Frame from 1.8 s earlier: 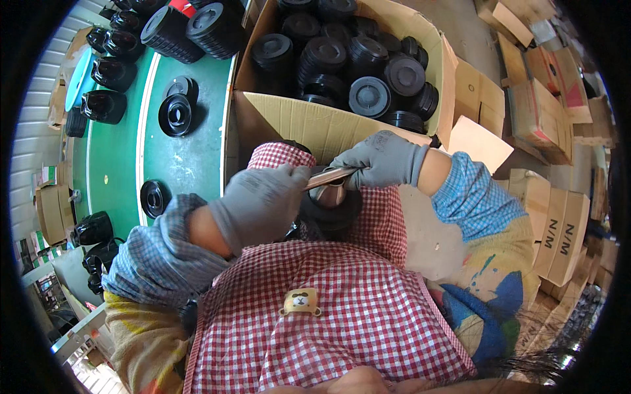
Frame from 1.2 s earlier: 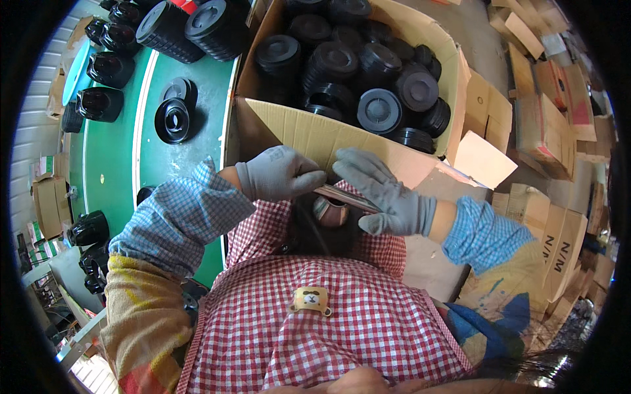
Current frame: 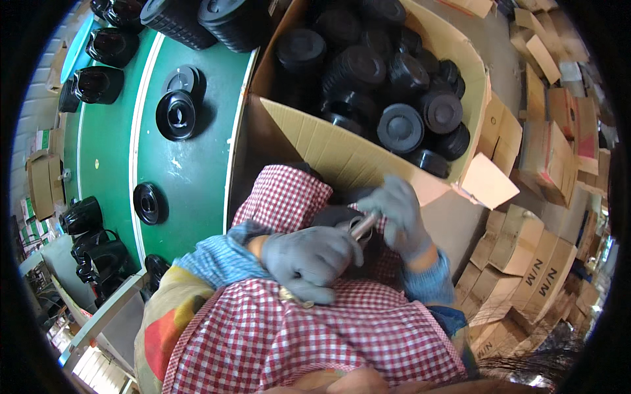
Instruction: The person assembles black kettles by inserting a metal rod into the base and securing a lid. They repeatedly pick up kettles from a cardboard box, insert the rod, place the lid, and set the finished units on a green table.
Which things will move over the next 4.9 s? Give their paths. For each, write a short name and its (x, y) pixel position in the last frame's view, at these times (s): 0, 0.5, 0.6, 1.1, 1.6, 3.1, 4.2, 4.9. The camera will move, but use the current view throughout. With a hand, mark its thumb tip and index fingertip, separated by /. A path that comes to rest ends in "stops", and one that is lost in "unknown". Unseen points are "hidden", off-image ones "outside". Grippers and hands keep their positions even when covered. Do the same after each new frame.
metal T-handle tool: (361, 229) (347, 217) (350, 215) (358, 216) (443, 186) (406, 168) (428, 182) (399, 240)
black kettle: (337, 225) (337, 225) (337, 225) (337, 225) (335, 237) (91, 73) stops
black kettle: hidden hidden hidden hidden hidden (77, 214) (318, 281) (344, 250)
left hand: (328, 303)/(313, 286) (343, 256)/(337, 226) (342, 241)/(335, 220) (327, 200)/(340, 179) (291, 274)/(302, 271) (74, 178)/(75, 193) (276, 266)/(301, 268) (304, 286)/(301, 260)
right hand: (372, 226)/(369, 210) (355, 226)/(360, 196) (352, 225)/(360, 196) (375, 234)/(388, 202) (434, 213)/(423, 206) (385, 166)/(390, 167) (384, 194)/(364, 181) (417, 271)/(418, 256)

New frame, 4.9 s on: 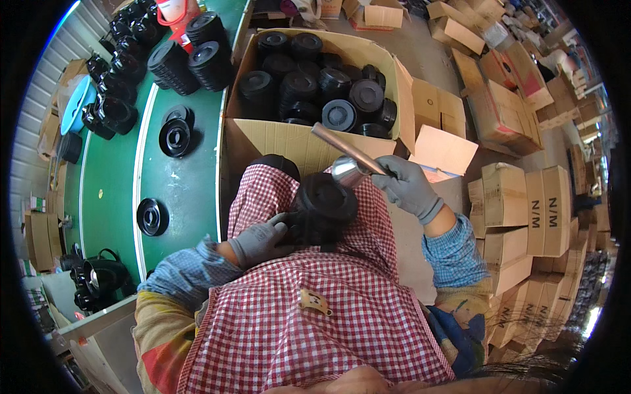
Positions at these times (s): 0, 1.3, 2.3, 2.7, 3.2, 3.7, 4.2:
metal T-handle tool: (348, 159) (318, 173) (319, 168) (306, 152) (325, 160) (319, 163) (319, 163)
black kettle: (321, 209) (306, 148) stops
left hand: (295, 250)/(289, 232) (293, 193)/(290, 178) (314, 139)/(319, 135) (367, 210)/(360, 196) (297, 192)/(285, 197) (319, 161)/(305, 172) (310, 159)/(306, 165)
right hand: (374, 177)/(373, 171) (339, 166)/(322, 160) (328, 134)/(295, 123) (354, 101)/(298, 126) (333, 178)/(333, 165) (318, 172)/(327, 159) (337, 150)/(308, 133)

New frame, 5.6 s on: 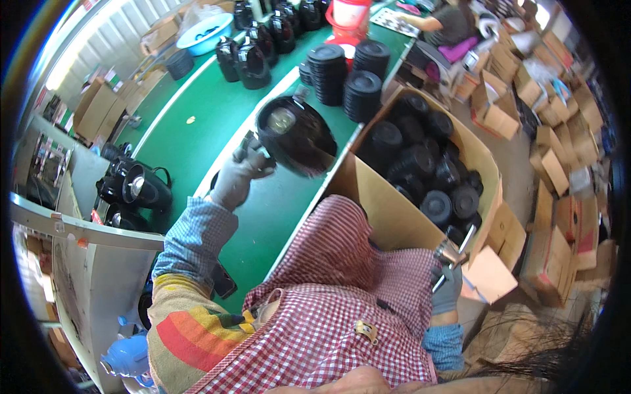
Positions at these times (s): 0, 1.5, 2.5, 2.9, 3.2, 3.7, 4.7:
metal T-handle tool: (452, 256) (441, 243) (460, 220) (456, 255) (425, 261) (424, 260) (435, 231)
black kettle: (296, 136) (223, 79) stops
black kettle: hidden (133, 139) (407, 260) (389, 290) (397, 279) (417, 259) (417, 259)
left hand: (265, 151)/(267, 146) (126, 147)/(118, 141) (372, 265)/(387, 237) (353, 287)/(354, 285) (354, 278)/(358, 270) (412, 236)/(417, 233) (422, 294)/(431, 282)
right hand: (444, 268)/(447, 256) (405, 191)/(404, 185) (441, 236)/(442, 218) (456, 277)/(461, 255) (437, 280)/(437, 257) (431, 274)/(429, 254) (450, 223)/(418, 200)

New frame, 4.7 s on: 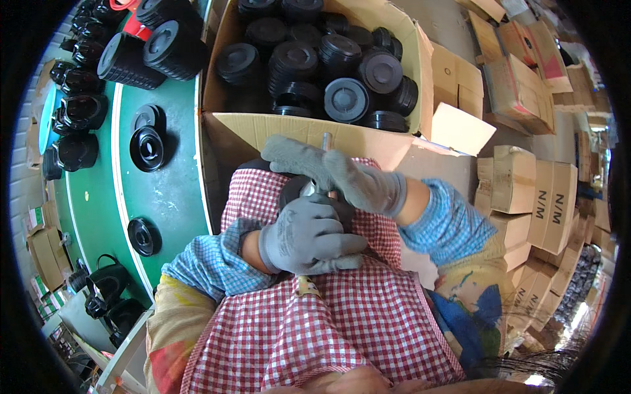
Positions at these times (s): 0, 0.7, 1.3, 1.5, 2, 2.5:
metal T-handle tool: (323, 177) (336, 196) (330, 188) (313, 194) (324, 173) (422, 144)
black kettle: (311, 197) (311, 197) (311, 197) (311, 197) (311, 197) (295, 226)
left hand: (353, 265)/(357, 246) (339, 206)/(327, 188) (314, 176)/(303, 177) (319, 152)/(312, 158) (314, 120)/(316, 107) (262, 246)/(270, 237)
right hand: (333, 166)/(275, 146) (331, 187)/(342, 175) (361, 182)/(328, 138) (350, 239)/(297, 176) (336, 223)/(313, 169) (412, 200)/(426, 151)

